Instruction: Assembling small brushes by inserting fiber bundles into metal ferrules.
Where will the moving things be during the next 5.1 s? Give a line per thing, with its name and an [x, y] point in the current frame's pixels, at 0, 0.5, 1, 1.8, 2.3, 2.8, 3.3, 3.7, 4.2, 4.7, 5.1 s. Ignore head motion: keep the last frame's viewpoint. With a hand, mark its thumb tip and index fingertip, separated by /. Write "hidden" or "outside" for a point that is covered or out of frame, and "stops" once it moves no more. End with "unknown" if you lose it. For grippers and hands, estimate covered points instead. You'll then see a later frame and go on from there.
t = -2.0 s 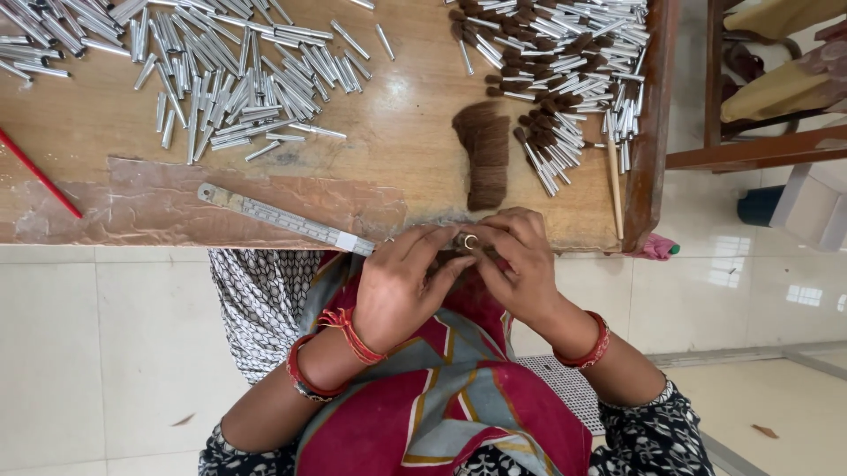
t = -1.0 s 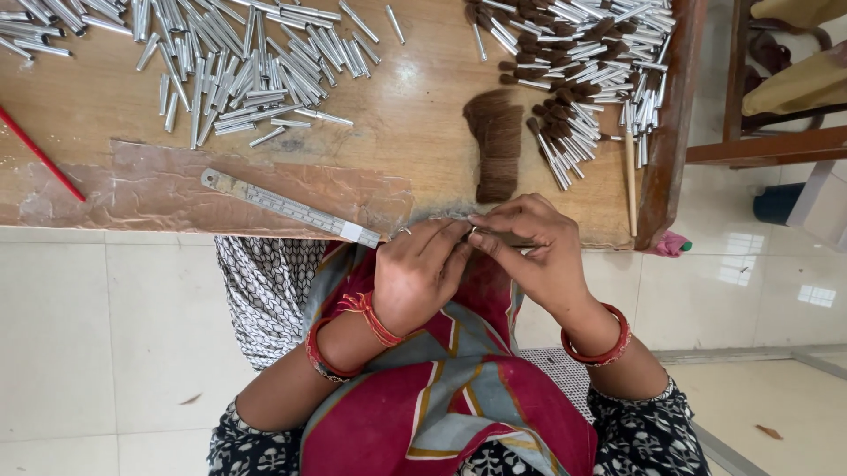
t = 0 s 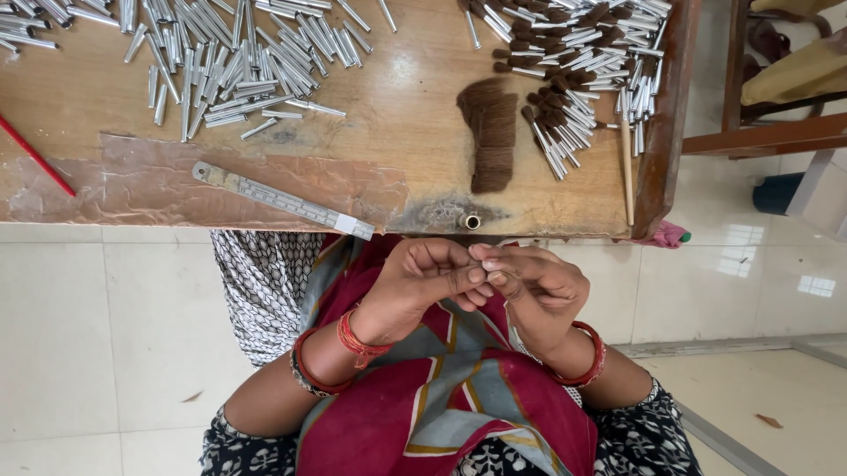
brown fiber tuft: [479, 267] [468, 269] [459, 274] [474, 260] [484, 266] [476, 273] [479, 260] [478, 265] [483, 268] [488, 264] [482, 256]
silver metal ferrule: [259, 128] [259, 128] [259, 128] [429, 230] [474, 265] [470, 271] [470, 257] [469, 261] [465, 260] [470, 257] [465, 251]
left hand: [473, 273]/[481, 276] [455, 271]/[455, 273] [454, 278]/[457, 279] [414, 237]/[412, 223] [455, 255]/[456, 244] [454, 258]/[458, 257] [454, 250]/[450, 245] [452, 256]/[452, 249] [455, 264]/[450, 249] [452, 259]/[448, 249] [449, 259]/[442, 248]
right hand: [498, 274]/[493, 261] [487, 278]/[480, 259] [480, 281]/[468, 266] [493, 269]/[490, 258] [495, 269]/[496, 258] [486, 274]/[490, 262] [492, 262]/[486, 242] [483, 278]/[475, 250] [494, 278]/[490, 253] [488, 279]/[496, 249] [473, 283]/[481, 249]

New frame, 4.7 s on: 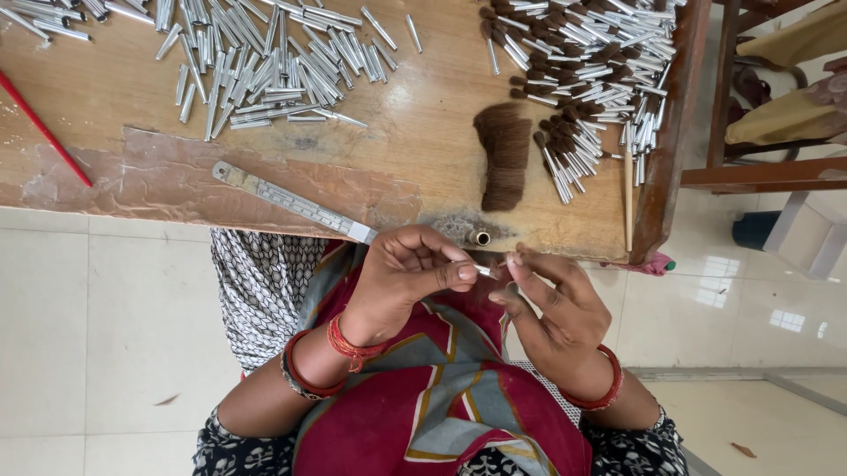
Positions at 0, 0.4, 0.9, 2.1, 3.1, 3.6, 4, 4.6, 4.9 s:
brown fiber tuft: [498, 275] [491, 267] [490, 267] [433, 209] hidden hidden hidden [421, 257] [382, 242]
silver metal ferrule: [478, 268] [473, 263] [465, 256] [449, 222] [475, 241] [482, 252] [484, 252] [439, 258] [401, 247]
tapered wooden stick: [629, 197] [629, 197] [629, 197] [503, 257] [608, 197] stops
left hand: [463, 269]/[459, 259] [459, 269]/[453, 258] [462, 265]/[466, 249] [446, 226]/[445, 214] [471, 256]/[472, 238] [478, 270]/[478, 255] [479, 270]/[479, 254] [403, 277]/[396, 262] [332, 243]/[327, 217]
right hand: [495, 290]/[507, 261] [480, 294]/[491, 260] [488, 270]/[501, 252] [504, 265]/[493, 241] [537, 234]/[541, 218] [491, 255]/[493, 248] [495, 256]/[496, 248] [443, 265]/[441, 246] [409, 257]/[398, 241]

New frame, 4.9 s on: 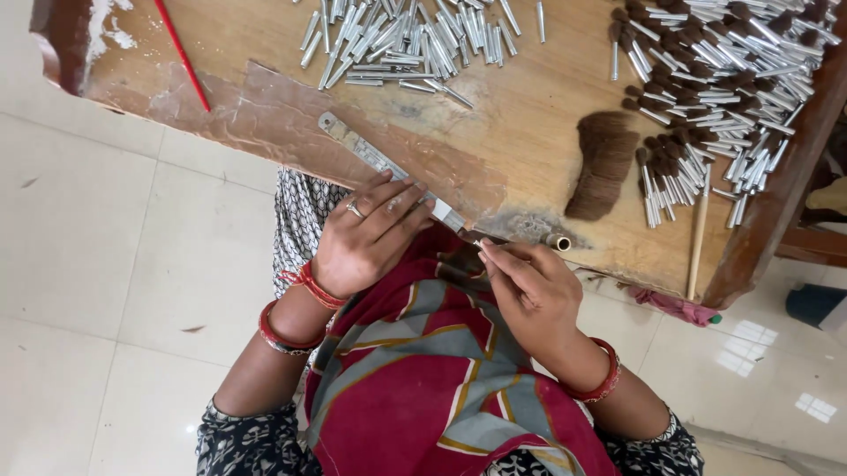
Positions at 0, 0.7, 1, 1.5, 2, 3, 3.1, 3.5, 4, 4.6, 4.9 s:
brown fiber tuft: [468, 237] [460, 227] [594, 206] hidden hidden hidden hidden hidden hidden hidden hidden
silver metal ferrule: [483, 246] [475, 238] [605, 221] hidden hidden hidden hidden hidden hidden hidden hidden
brown fiber tuft: hidden hidden hidden hidden [592, 243] [582, 259] [579, 261] [572, 259] [564, 287] [560, 293] [595, 281]
left hand: [421, 226]/[428, 200] [427, 232]/[440, 206] [479, 225]/[480, 204] [589, 217]/[632, 164] [594, 226]/[646, 153] [582, 224]/[641, 146] [592, 224]/[645, 142] [563, 228]/[581, 168] [553, 296]/[559, 282] [551, 297]/[552, 300] [541, 268]/[538, 265]
right hand: [489, 259]/[487, 240] [478, 255]/[475, 237] [602, 241]/[613, 221] [603, 276]/[584, 251] [605, 273]/[590, 249] [586, 274]/[585, 258] [587, 272]/[587, 259] [580, 282]/[578, 255] [573, 297]/[578, 287] [569, 311]/[581, 295] [596, 292]/[606, 285]

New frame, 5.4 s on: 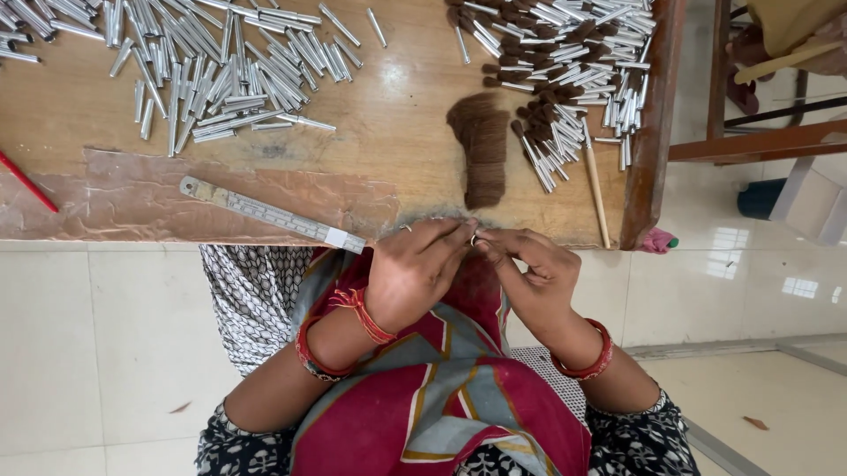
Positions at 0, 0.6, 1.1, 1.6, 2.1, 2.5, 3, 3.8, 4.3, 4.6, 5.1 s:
brown fiber tuft: [475, 237] hidden hidden hidden hidden hidden [459, 233] [463, 247] [461, 262] [460, 258] [454, 280]
left hand: [463, 245]/[473, 222] [460, 255]/[456, 192] [456, 262]/[455, 193] [464, 262]/[455, 228] [466, 253]/[453, 223] [453, 243]/[446, 225] [449, 246]/[449, 229] [444, 251]/[463, 255] [450, 267]/[459, 272] [437, 261]/[442, 261] [445, 283]/[447, 283]
right hand: [486, 244]/[487, 232] [476, 267]/[482, 233] [469, 259]/[471, 229] [470, 249]/[469, 223] [475, 252]/[466, 223] [472, 259]/[465, 221] [461, 246]/[460, 224] [480, 258]/[476, 246] [476, 266]/[471, 257] [507, 262]/[502, 254] [460, 294]/[457, 270]

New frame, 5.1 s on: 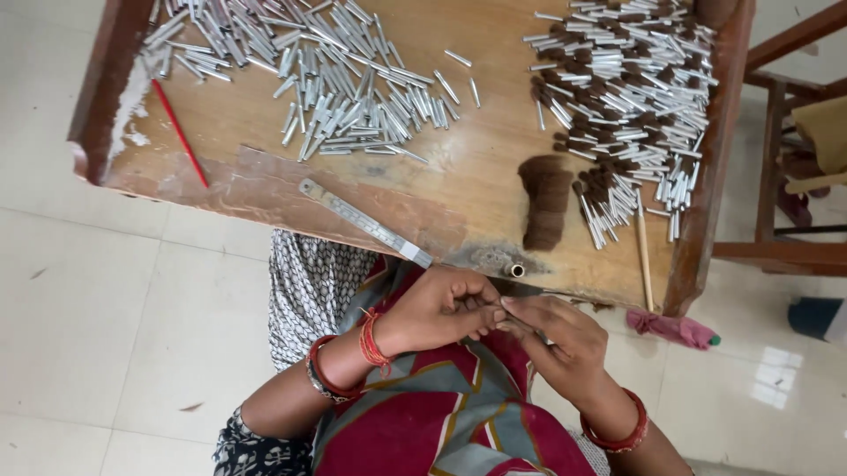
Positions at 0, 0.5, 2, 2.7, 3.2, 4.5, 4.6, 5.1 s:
brown fiber tuft: [504, 312] [510, 300] [520, 315] [521, 309] [526, 311] [531, 299] [526, 304] [503, 275]
silver metal ferrule: [381, 151] [381, 151] [514, 309] [511, 303] [503, 296] [512, 295] [510, 300] [488, 261]
left hand: [496, 313]/[497, 314] [418, 203]/[417, 199] [501, 297]/[502, 295] [493, 296]/[491, 288] [494, 297]/[489, 285] [494, 296]/[488, 287] [494, 300]/[489, 289] [485, 268]/[488, 257]
right hand: [507, 326]/[510, 302] [530, 313]/[520, 296] [524, 316]/[530, 305] [524, 317]/[522, 292] [520, 332]/[536, 286] [511, 321]/[522, 292] [518, 312]/[532, 290] [625, 247]/[650, 229]

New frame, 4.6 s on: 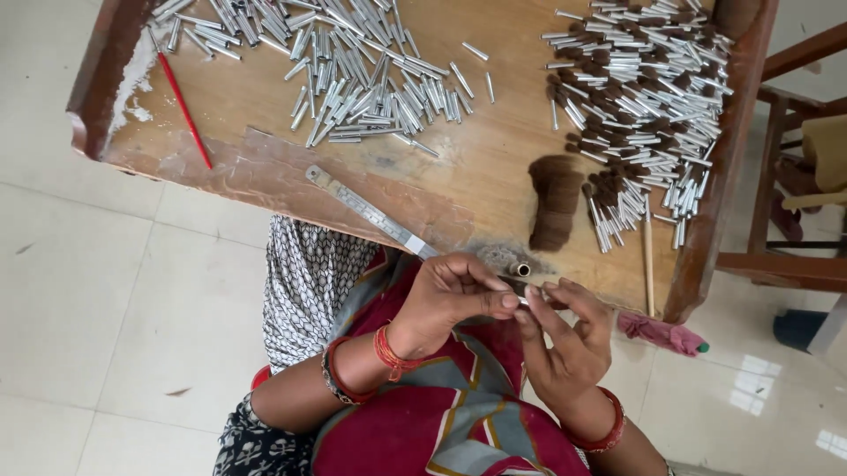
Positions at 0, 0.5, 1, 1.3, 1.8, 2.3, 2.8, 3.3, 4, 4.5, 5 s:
tapered wooden stick: [648, 260] [655, 243] [557, 307] [547, 297] [555, 304] [656, 243] stops
brown fiber tuft: [532, 303] [509, 272] [479, 233] [483, 239] [488, 232] [499, 249] [510, 266] [521, 283] [433, 265] [424, 259] [500, 248]
silver metal ferrule: [516, 299] [491, 258] [493, 246] [500, 255] [495, 245] [522, 280] [525, 290] [514, 291] [449, 273] [439, 267] [515, 258]
left hand: [499, 297]/[494, 286] [491, 265]/[494, 253] [488, 248]/[491, 239] [495, 258]/[495, 246] [497, 258]/[497, 246] [514, 291]/[517, 274] [518, 307]/[516, 292] [508, 306]/[508, 281] [384, 270]/[397, 241] [386, 270]/[398, 241] [439, 261]/[433, 239]
right hand: [523, 310]/[539, 289] [636, 245]/[664, 227] [559, 308]/[553, 287] [552, 307]/[543, 283] [555, 307]/[550, 285] [553, 290]/[559, 271] [532, 296]/[537, 288] [512, 300]/[523, 290] [453, 285]/[448, 267] [447, 281]/[438, 263] [519, 274]/[521, 258]

